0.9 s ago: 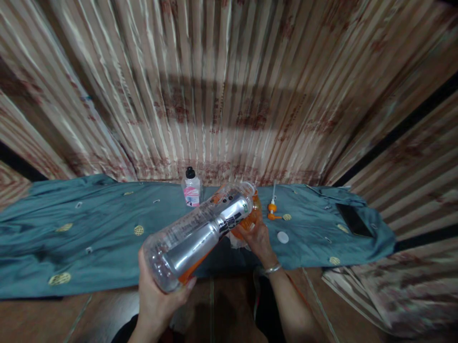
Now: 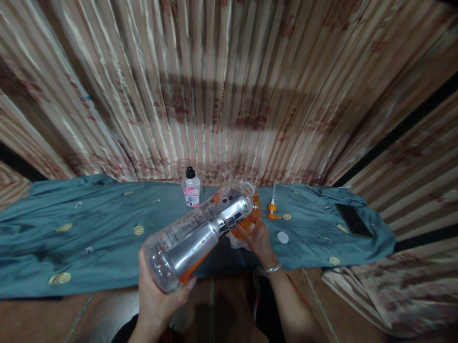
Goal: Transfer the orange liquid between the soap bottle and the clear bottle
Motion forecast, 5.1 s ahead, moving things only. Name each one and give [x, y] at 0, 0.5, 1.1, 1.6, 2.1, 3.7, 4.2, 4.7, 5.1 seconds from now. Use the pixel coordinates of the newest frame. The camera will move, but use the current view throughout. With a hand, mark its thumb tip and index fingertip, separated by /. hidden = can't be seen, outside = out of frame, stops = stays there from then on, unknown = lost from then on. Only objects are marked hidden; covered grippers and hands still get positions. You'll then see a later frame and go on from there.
left hand: [186, 272]/[157, 249] [188, 274]/[160, 245] [191, 264]/[159, 240] [194, 266]/[160, 242] [193, 263]/[160, 246] [190, 267]/[158, 240] stops

